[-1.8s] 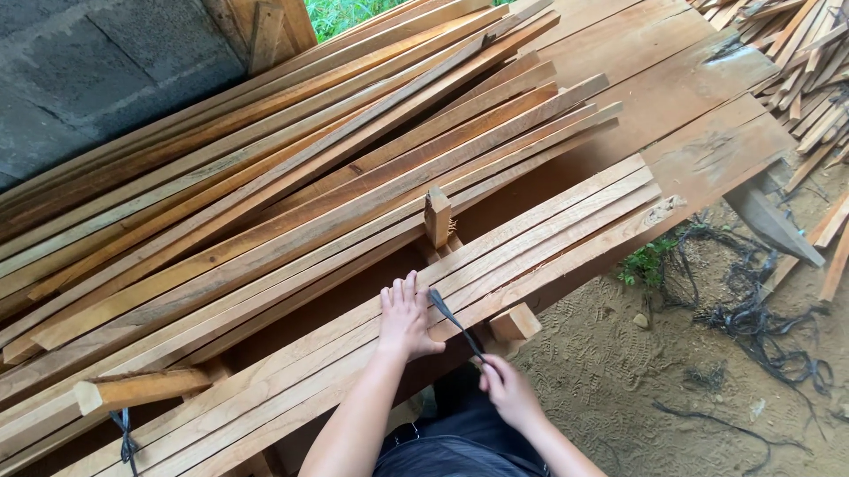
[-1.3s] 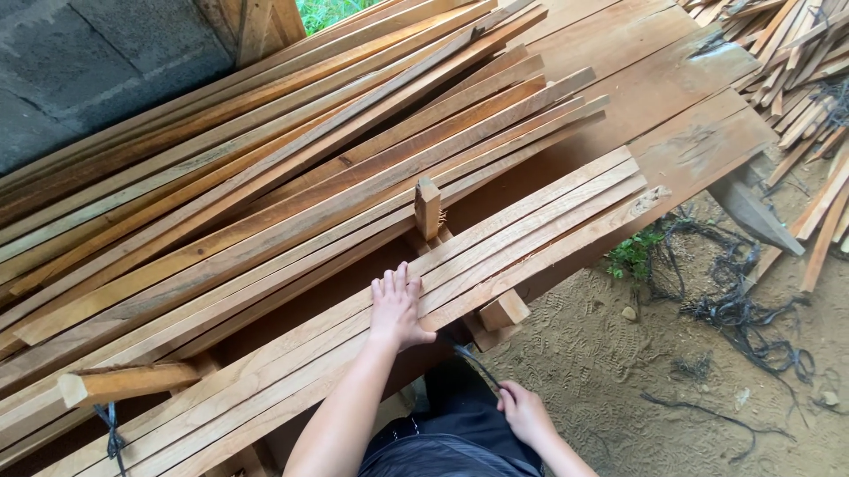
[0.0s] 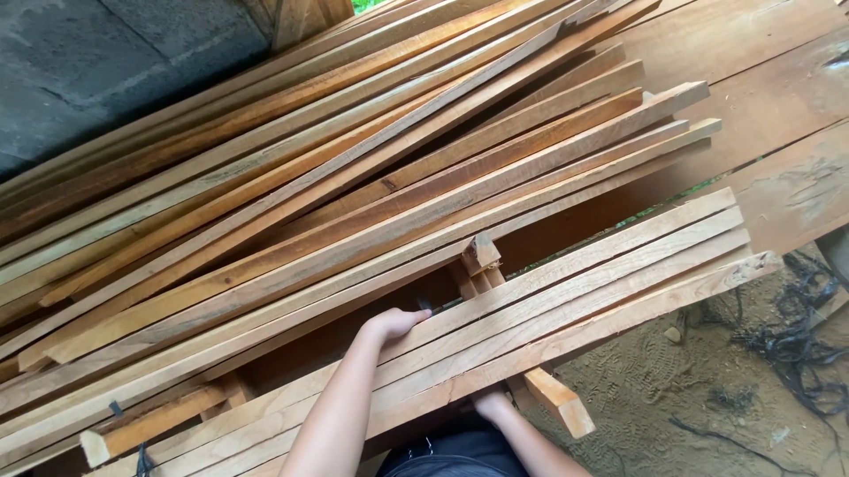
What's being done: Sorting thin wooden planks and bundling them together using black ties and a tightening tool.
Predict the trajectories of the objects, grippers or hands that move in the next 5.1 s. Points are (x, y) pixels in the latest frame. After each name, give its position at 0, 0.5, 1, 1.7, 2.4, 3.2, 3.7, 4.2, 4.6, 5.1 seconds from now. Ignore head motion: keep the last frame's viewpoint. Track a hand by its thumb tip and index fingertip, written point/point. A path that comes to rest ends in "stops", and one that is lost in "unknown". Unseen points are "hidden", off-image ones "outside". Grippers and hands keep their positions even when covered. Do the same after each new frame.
black plastic tie strip: (424, 309) (428, 280) (431, 299) (446, 312) (449, 309) (431, 310) (429, 310) (427, 305) (443, 307) (432, 302)
left hand: (430, 313)/(410, 322) (431, 287)/(436, 299) (432, 302)/(438, 304) (421, 291)/(428, 296) (419, 305)/(435, 311) (417, 292)/(422, 293) (429, 314)/(434, 313) (423, 299)/(425, 313) (441, 302)/(440, 322) (427, 282)/(433, 294)
right hand: (467, 384)/(466, 370) (467, 380)/(466, 363) (472, 413)/(479, 412) (459, 333)/(451, 325) (440, 288)/(435, 279) (441, 333)/(436, 332) (436, 326)/(435, 314) (433, 315)/(432, 316) (437, 315)/(432, 327) (439, 310)/(432, 307)

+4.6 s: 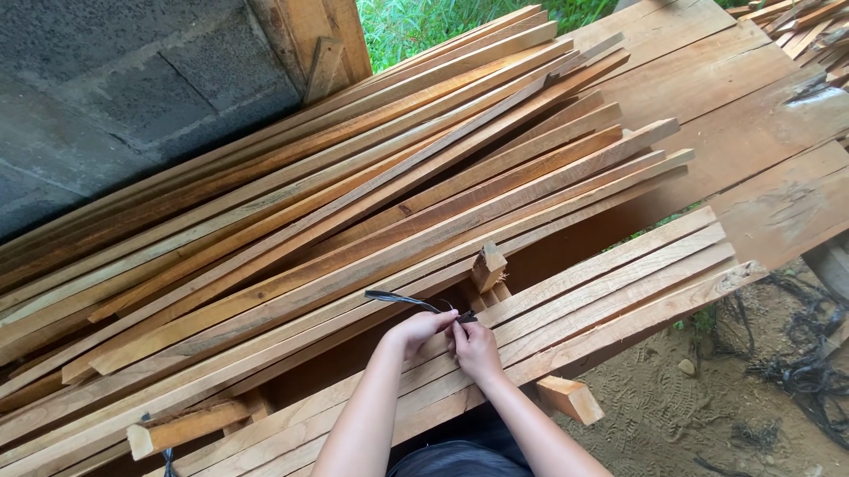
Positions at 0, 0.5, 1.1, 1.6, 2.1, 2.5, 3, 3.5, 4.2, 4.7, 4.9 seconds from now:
left hand: (456, 313)/(456, 334) (441, 300)/(447, 312) (449, 312)/(453, 318) (448, 320)/(449, 320) (446, 318)/(447, 320) (446, 316)/(449, 324) (439, 305)/(443, 319) (439, 301)/(446, 311) (438, 306)/(443, 306) (440, 307)/(445, 308) (440, 309)/(448, 310)
right hand: (453, 323)/(448, 336) (455, 318)/(448, 316) (459, 310)/(452, 321) (452, 320)/(464, 319) (459, 335)/(460, 327) (455, 343)/(450, 345) (452, 327)/(446, 320) (463, 347)/(456, 346) (459, 321)/(454, 333) (465, 348)/(461, 343) (461, 348)/(460, 343)

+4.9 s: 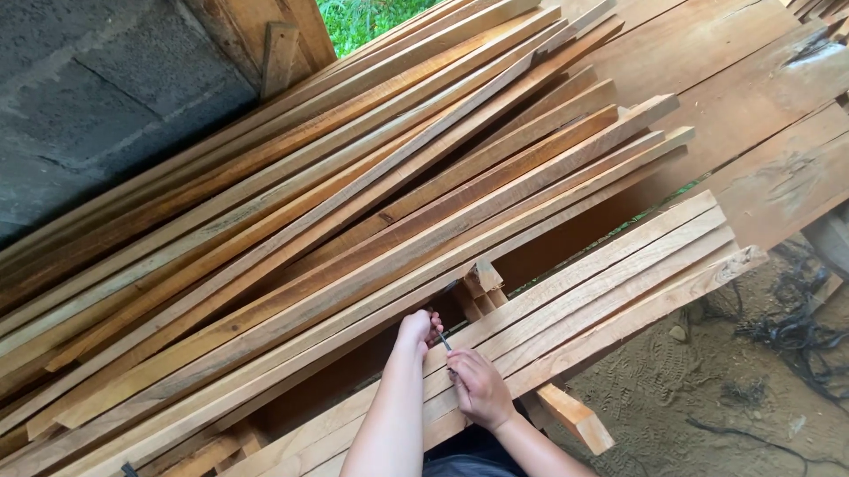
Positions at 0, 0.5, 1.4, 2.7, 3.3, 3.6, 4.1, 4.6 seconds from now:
black plastic tie strip: (446, 344) (441, 351) (446, 349) (444, 361) (442, 351) (444, 344) (435, 329) (437, 335)
left hand: (428, 313)/(436, 315) (442, 322)/(445, 333) (443, 318)/(451, 328) (446, 327)/(446, 336) (442, 325)/(442, 330) (445, 323)/(446, 338) (426, 309)/(432, 308) (424, 309)/(431, 310)
right hand: (451, 372)/(449, 366) (445, 375)/(443, 367) (511, 352)/(497, 357) (519, 360)/(510, 374) (441, 371)/(454, 376) (443, 352)/(440, 353) (440, 350)/(439, 355) (441, 361)/(446, 369)

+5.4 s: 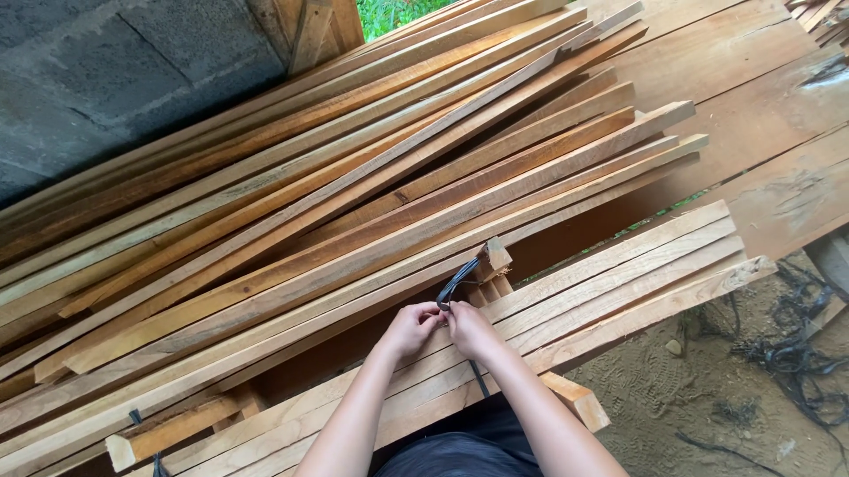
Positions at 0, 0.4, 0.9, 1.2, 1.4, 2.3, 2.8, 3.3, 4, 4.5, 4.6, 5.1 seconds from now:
black plastic tie strip: (447, 309) (451, 314) (455, 312) (457, 304) (456, 304) (457, 319) (455, 321) (453, 316) (456, 330) (458, 326) (454, 326) (459, 333)
left hand: (441, 318)/(449, 312) (437, 320)/(440, 320) (452, 314)/(451, 319) (452, 313)/(451, 314) (452, 313)/(451, 313) (449, 314)/(453, 315) (450, 315)/(454, 318) (444, 313)/(448, 317) (451, 307)/(443, 315) (451, 305)/(442, 309) (452, 303)/(446, 305) (453, 321)/(451, 330)
right hand: (448, 311)/(444, 316) (451, 309)/(447, 313) (451, 321)/(456, 314) (458, 318)/(453, 306) (458, 318)/(453, 308) (455, 320)/(456, 322) (453, 318)/(453, 330) (448, 322)/(453, 324) (459, 346)/(468, 356) (454, 329)/(462, 325) (447, 320)/(455, 310) (441, 300)/(448, 305)

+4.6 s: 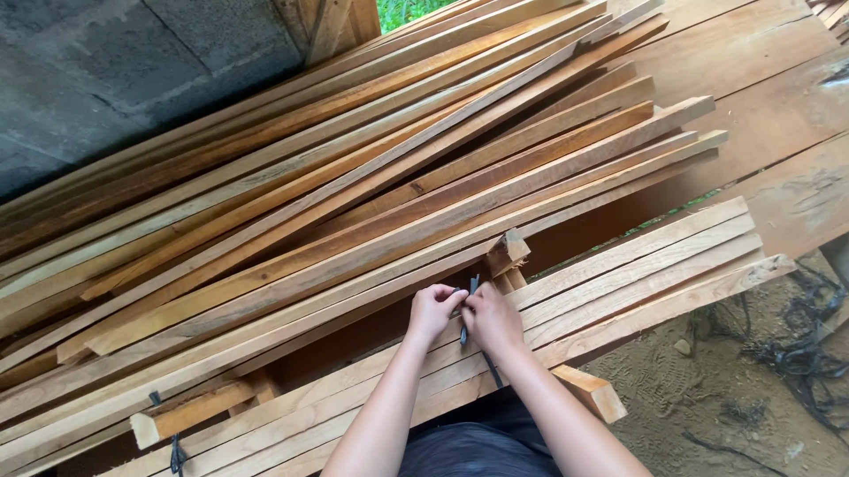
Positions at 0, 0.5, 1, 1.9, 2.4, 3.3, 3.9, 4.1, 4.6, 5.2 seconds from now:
black plastic tie strip: (467, 315) (471, 323) (473, 326) (475, 325) (466, 298) (504, 404) stops
bundle of thin wooden planks: (397, 390) (397, 390) (397, 390) (397, 390) (397, 390) (372, 413) (350, 419) (351, 430) (367, 462) outside
left hand: (464, 293)/(458, 295) (465, 311)/(462, 320) (465, 320)/(465, 321) (466, 315)/(465, 315) (455, 319)/(452, 308) (387, 439)/(393, 446) (371, 425)/(380, 411) (376, 433)/(383, 417) (398, 446)/(409, 441) (402, 404)/(405, 391)
right hand: (460, 309)/(468, 300) (454, 289)/(460, 294) (451, 284)/(454, 291) (456, 286)/(459, 293) (452, 285)/(462, 269) (376, 378)/(400, 342) (370, 397)/(385, 345) (373, 420)/(385, 356) outside/(393, 413) outside/(403, 413)

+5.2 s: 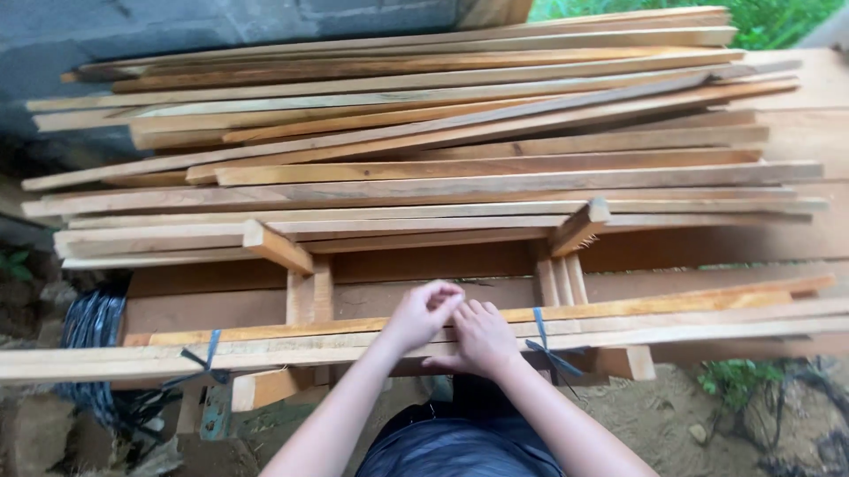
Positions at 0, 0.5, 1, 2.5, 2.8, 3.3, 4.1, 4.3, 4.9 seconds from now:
bundle of thin wooden planks: (424, 339) (438, 328) (452, 337) (416, 343) (396, 339) (330, 356) (325, 353) (332, 356) (395, 343)
left hand: (459, 300)/(461, 295) (567, 290)/(544, 305) (585, 301)/(558, 312) (404, 366)/(404, 313) (415, 367)/(390, 298) (152, 397)/(185, 395) (172, 378)/(222, 357) (189, 380)/(224, 365) (384, 368)/(407, 368)
right hand: (428, 364)/(453, 312) (563, 366)/(549, 364) (588, 317)/(555, 311) (440, 360)/(448, 319) (414, 350)/(433, 310) (223, 332)/(247, 313) (210, 329)/(230, 350) (209, 327)/(236, 335) (419, 304)/(436, 299)

